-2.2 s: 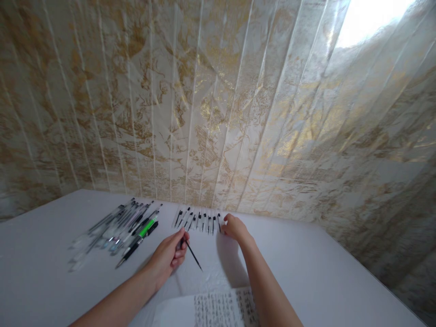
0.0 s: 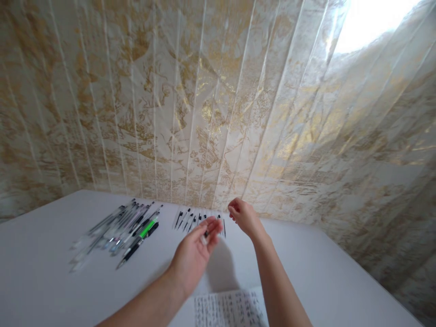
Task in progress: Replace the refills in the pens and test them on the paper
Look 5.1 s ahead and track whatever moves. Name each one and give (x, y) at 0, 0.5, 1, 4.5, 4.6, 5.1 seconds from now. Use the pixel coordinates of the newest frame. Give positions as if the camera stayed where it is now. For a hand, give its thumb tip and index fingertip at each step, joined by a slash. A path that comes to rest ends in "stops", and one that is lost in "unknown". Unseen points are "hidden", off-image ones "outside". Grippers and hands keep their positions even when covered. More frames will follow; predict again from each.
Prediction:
small black pen end cap: (206, 234) hidden hidden (226, 218) stops
left hand: (209, 230)/(211, 222) (199, 224)/(202, 220) (192, 217)/(206, 221) (159, 191)/(155, 191) unknown
right hand: (231, 210)/(227, 210) (205, 228)/(200, 227) (197, 231)/(194, 232) (236, 220)/(229, 208) (238, 216)/(232, 205) (235, 204)/(230, 195)

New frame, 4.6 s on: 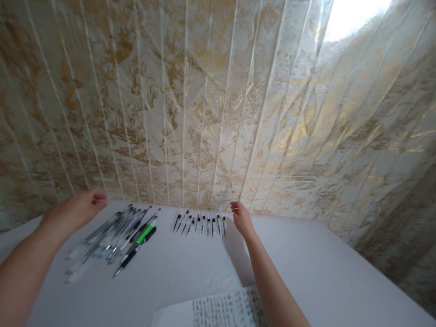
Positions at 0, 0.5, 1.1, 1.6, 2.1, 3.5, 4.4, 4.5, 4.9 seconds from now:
translucent pen barrel: hidden hidden (151, 195) (185, 221) (192, 220) (197, 216) (196, 215) (193, 210) (237, 223)
thin black pen refill: hidden hidden hidden hidden hidden hidden (168, 204) (155, 197) (165, 221)
small black pen end cap: hidden hidden (151, 167) hidden hidden (168, 211) hidden hidden hidden
right hand: (237, 215)/(230, 205) (233, 203)/(227, 194) (202, 213)/(196, 215) (189, 224)/(187, 242) (198, 216)/(195, 238) (210, 221)/(210, 221) (208, 225)/(207, 230) (207, 222)/(206, 226) (240, 219)/(240, 228)

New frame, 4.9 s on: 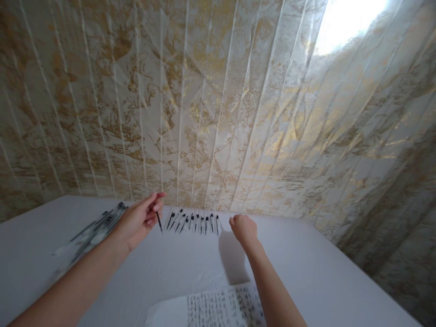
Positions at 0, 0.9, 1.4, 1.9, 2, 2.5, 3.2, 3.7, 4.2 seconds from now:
translucent pen barrel: (230, 222) (221, 226) stops
thin black pen refill: (159, 219) (183, 243) (195, 237) (223, 225) stops
small black pen end cap: hidden hidden hidden (188, 245) (187, 246) (184, 241) (223, 213) stops
left hand: (159, 195)/(165, 196) (186, 217)/(187, 219) (184, 217)/(189, 217) (192, 240)/(194, 233) (191, 244)/(193, 232) (187, 240)/(188, 227) (222, 317)/(228, 293) (223, 319)/(229, 293) (228, 320)/(228, 293)
right hand: (233, 218)/(233, 226) (226, 224)/(220, 226) (196, 238)/(198, 242) (226, 220)/(227, 225) (227, 219)/(227, 224) (185, 244)/(185, 235) (225, 216)/(223, 213) (222, 218)/(224, 215) (220, 216)/(222, 214)

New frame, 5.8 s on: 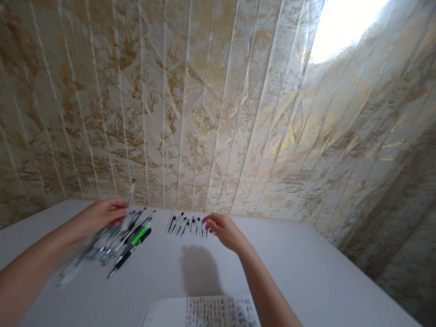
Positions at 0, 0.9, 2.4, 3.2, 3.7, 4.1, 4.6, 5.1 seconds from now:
translucent pen barrel: hidden (180, 227) (180, 225) (185, 224) (187, 223) (199, 221) (228, 225) (228, 228)
thin black pen refill: hidden hidden hidden hidden hidden (147, 206) (141, 207) (167, 227)
small black pen end cap: hidden hidden hidden hidden (168, 236) (128, 215) (121, 214) hidden
right hand: (208, 222)/(202, 224) (180, 228)/(177, 251) (189, 221)/(191, 234) (191, 228)/(192, 230) (198, 226)/(198, 227) (205, 225)/(202, 229) (234, 220)/(235, 228) (234, 224)/(231, 229)

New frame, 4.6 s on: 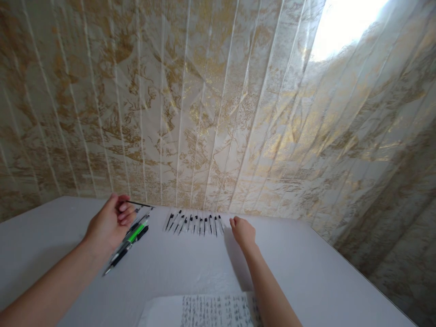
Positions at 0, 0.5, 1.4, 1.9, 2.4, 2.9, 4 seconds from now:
thin black pen refill: (139, 203) (165, 225) (194, 245) (232, 229) (228, 228) stops
small black pen end cap: (119, 211) hidden hidden hidden hidden (203, 249) (224, 215)
left hand: (123, 196)/(126, 200) (155, 209)/(158, 214) (192, 220)/(191, 231) (213, 240)/(214, 239) (209, 251)/(210, 249) (205, 248)/(206, 245) (207, 251)/(208, 245)
right hand: (233, 218)/(233, 226) (232, 222)/(229, 227) (226, 220)/(223, 226) (229, 221)/(230, 227) (229, 220)/(231, 220) (205, 252)/(202, 250) (222, 216)/(224, 212)

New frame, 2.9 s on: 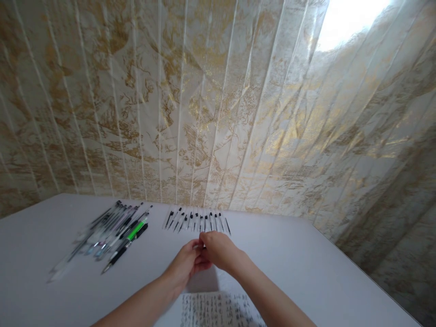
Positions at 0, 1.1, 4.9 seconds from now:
small black pen end cap: (203, 247) (224, 212) (224, 213)
right hand: (205, 250)/(202, 248) (222, 213)/(224, 209) (198, 239)/(191, 234)

